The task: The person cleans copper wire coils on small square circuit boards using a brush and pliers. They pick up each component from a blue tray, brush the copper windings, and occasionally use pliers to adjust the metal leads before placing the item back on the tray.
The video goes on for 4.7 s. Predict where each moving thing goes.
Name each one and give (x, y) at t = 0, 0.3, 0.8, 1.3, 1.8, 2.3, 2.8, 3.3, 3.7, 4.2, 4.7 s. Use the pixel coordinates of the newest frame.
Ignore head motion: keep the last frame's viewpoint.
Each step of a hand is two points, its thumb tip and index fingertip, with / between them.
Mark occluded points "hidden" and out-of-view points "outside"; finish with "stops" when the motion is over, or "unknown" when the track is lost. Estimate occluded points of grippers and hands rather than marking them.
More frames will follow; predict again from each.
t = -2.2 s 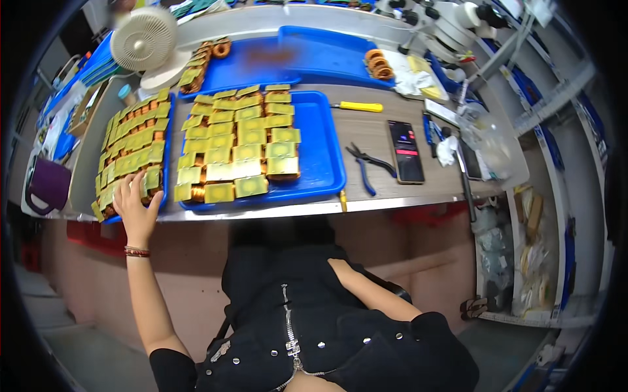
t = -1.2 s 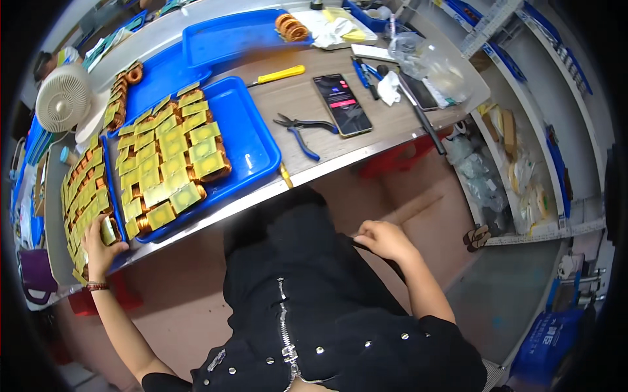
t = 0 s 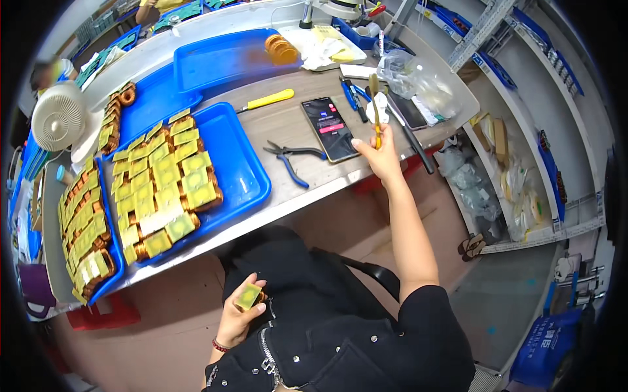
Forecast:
yellow-handled brush: (376, 110) (361, 99) (366, 98) (306, 249) (343, 224) (322, 264) (326, 224) (291, 209) (278, 278) (311, 217) (294, 268)
copper coil on yellow board: (250, 297) (247, 262) (251, 247) (269, 245) (247, 259) (253, 245) (243, 253) (223, 253) (224, 255) (221, 257) (235, 260)
left hand: (265, 309)/(255, 277) (265, 272)/(259, 247) (269, 259)/(260, 234) (283, 249)/(256, 202) (267, 267)/(234, 215) (274, 268)/(235, 218) (208, 255)/(242, 220) (201, 261)/(223, 220) (201, 266)/(221, 226) (206, 262)/(221, 228) (216, 261)/(238, 229)
right hand: (352, 144)/(372, 129) (344, 130)/(360, 115) (345, 116)/(361, 113) (319, 246)/(313, 232) (292, 294)/(288, 230) (263, 270)/(261, 232) (263, 282)/(252, 220) (280, 248)/(288, 201) (283, 272)/(274, 259) (313, 222)/(311, 207) (297, 258)/(295, 242)

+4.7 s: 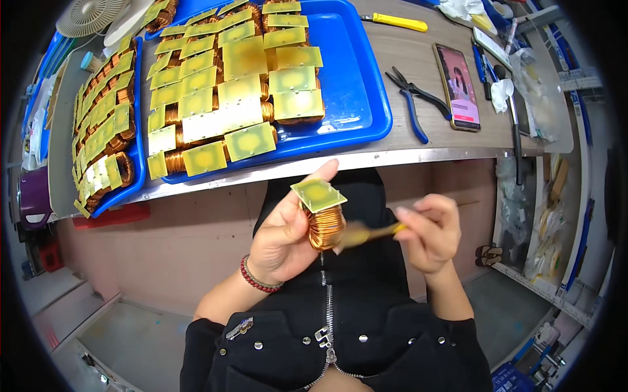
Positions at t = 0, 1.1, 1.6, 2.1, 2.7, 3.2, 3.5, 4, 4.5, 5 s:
yellow-handled brush: (375, 233) (344, 269) (380, 201) (321, 211) (355, 165) (371, 174) (330, 180) (314, 171) (311, 156) (377, 184)
copper coil on yellow board: (323, 214) (318, 210) (317, 214) (319, 197) (321, 213) (318, 175) (300, 134) stops
copper coil on yellow board: (119, 171) (119, 171) (119, 171) (119, 171) (119, 171) (119, 171) (119, 171) (119, 171) (129, 157) (135, 184)
left hand: (301, 215)/(328, 165) (285, 195)/(335, 168) (287, 191)/(318, 163) (282, 185)/(336, 183) (333, 217)/(287, 187) (312, 180)/(319, 157) (320, 144)/(320, 104) (126, 179)/(101, 190) (143, 156)/(126, 171) (151, 180)/(127, 184)
right hand: (392, 229)/(402, 212) (374, 263)/(377, 245) (397, 208)/(408, 190) (325, 239)/(337, 156) (353, 215)/(320, 204) (374, 191)/(394, 160) (329, 162)/(336, 126) (355, 151)/(323, 125) (350, 142)/(321, 121) (358, 192)/(378, 134)

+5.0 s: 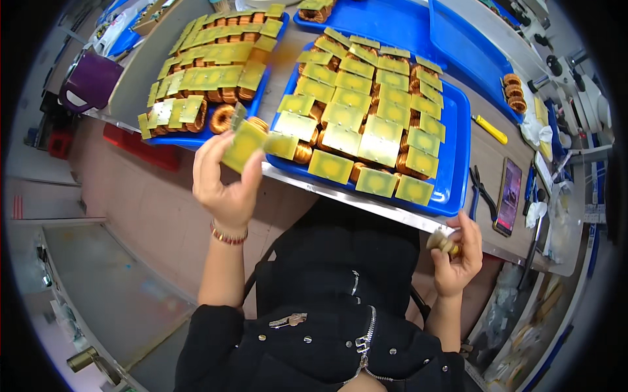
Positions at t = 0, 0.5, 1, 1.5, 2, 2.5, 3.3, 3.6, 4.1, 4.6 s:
yellow-handled brush: (444, 245) (423, 252) (432, 300) (421, 309) (456, 301) (440, 275) (410, 278) (420, 267) (468, 254) (467, 253)
copper coil on yellow board: (246, 145) (366, 250) (393, 266) (403, 258) (408, 262) (398, 253) (401, 251) (398, 250) (393, 250) (405, 262)
left hand: (257, 150)/(234, 139) (376, 274)/(364, 234) (403, 288)/(404, 249) (404, 266)/(402, 213) (392, 249)/(402, 213) (383, 231)/(403, 216) (380, 227)/(411, 211) (375, 218)/(411, 208) (371, 216)/(411, 217) (385, 250)/(420, 227)
right hand: (431, 246)/(458, 211) (434, 262)/(445, 236) (378, 300)/(415, 247) (391, 278)/(432, 244) (392, 283)/(431, 248) (434, 286)/(454, 260) (428, 288)/(435, 279) (441, 275)/(455, 264) (472, 271)/(486, 261) (475, 269)/(486, 260)

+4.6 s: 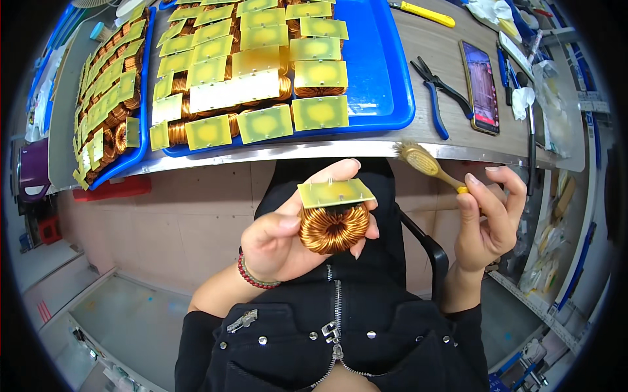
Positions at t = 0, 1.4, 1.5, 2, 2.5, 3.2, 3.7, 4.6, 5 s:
yellow-handled brush: (440, 172) (372, 271) (383, 238) (418, 201) (421, 208) (459, 127) (382, 37) outside outside
copper coil on yellow board: (335, 217) (319, 210) (324, 206) (330, 197) (334, 202) (335, 174) (379, 138) outside outside
left hand: (289, 212)/(352, 159) (356, 233)/(254, 149) (357, 237)/(266, 136) (349, 221)/(298, 136) (300, 162)/(342, 144) (307, 141)/(360, 129) (374, 123)/(323, 50) (132, 156)/(127, 129) (136, 150)/(134, 122)
right hand: (459, 193)/(471, 178) (408, 267)/(414, 247) (411, 239)/(427, 221) (434, 217)/(445, 202) (431, 222)/(447, 205) (416, 165)/(403, 126) (371, 135)/(361, 53) outside (471, 7)/(464, 3)

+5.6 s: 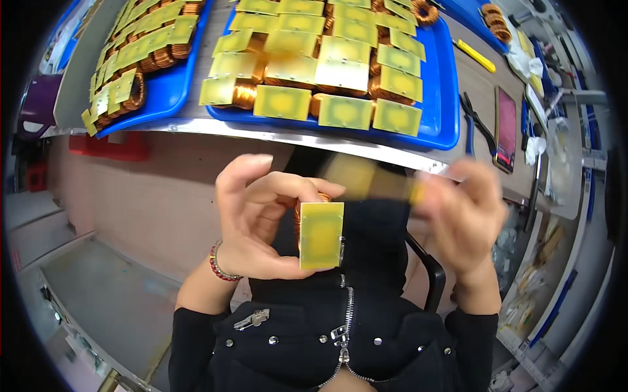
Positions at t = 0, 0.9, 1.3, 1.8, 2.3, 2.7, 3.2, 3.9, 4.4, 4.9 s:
yellow-handled brush: (388, 186) (453, 270) (432, 303) (436, 271) (451, 273) (451, 221) (437, 210) (437, 194) (435, 189) (414, 263)
copper coil on yellow board: (320, 233) (393, 243) (404, 230) (392, 226) (400, 222) (377, 210) (384, 202) (380, 208) (373, 204) (403, 228)
left hand: (323, 269)/(265, 146) (376, 227)/(394, 183) (389, 231)/(397, 188) (376, 222)/(387, 179) (383, 218)/(383, 166) (355, 187)/(381, 166) (364, 186)/(388, 159) (359, 190)/(391, 172) (355, 182)/(390, 170) (395, 241)/(420, 185)
right hand: (413, 199)/(421, 171) (379, 284)/(410, 221) (379, 258)/(422, 232) (382, 258)/(435, 194) (379, 250)/(422, 210) (430, 238)/(452, 213) (446, 222)/(464, 214) (449, 213)/(462, 207) (453, 212)/(464, 206) (435, 267)/(452, 258)

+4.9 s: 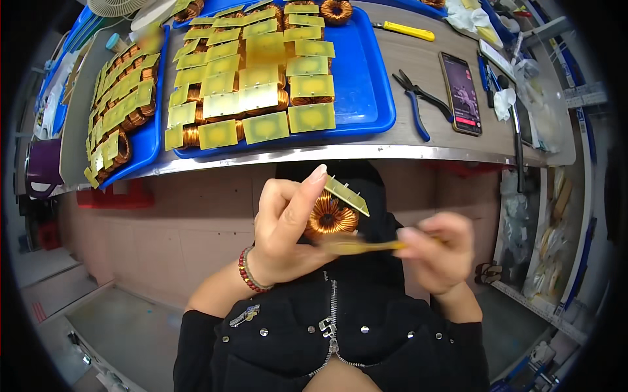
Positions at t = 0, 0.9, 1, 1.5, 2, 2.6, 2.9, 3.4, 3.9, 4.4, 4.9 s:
yellow-handled brush: (368, 247) (390, 184) (377, 206) (357, 215) (402, 178) (406, 199) (420, 184) (427, 172) (438, 162) (450, 161) (449, 131)
copper coil on yellow board: (333, 213) (333, 204) (334, 207) (330, 201) (335, 202) (315, 203) (332, 210) (346, 199) (360, 169) (360, 165) (365, 162)
left hand: (344, 229)/(324, 169) (347, 216)/(336, 163) (347, 216)/(342, 167) (341, 211)/(326, 156) (352, 214)/(318, 155) (341, 229)/(273, 133) (367, 243)/(296, 142) (373, 230)/(313, 118) (322, 139)/(360, 128) (341, 135)/(374, 126) (346, 147)/(338, 105)
right hand: (397, 247)/(406, 234) (413, 201)/(420, 193) (402, 217)/(410, 209) (374, 228)/(378, 217) (426, 189)/(429, 188) (419, 218)/(423, 207) (430, 206)/(433, 194) (432, 197)/(428, 184) (442, 190)/(440, 173) (443, 183)/(450, 166) (411, 174)/(407, 137)

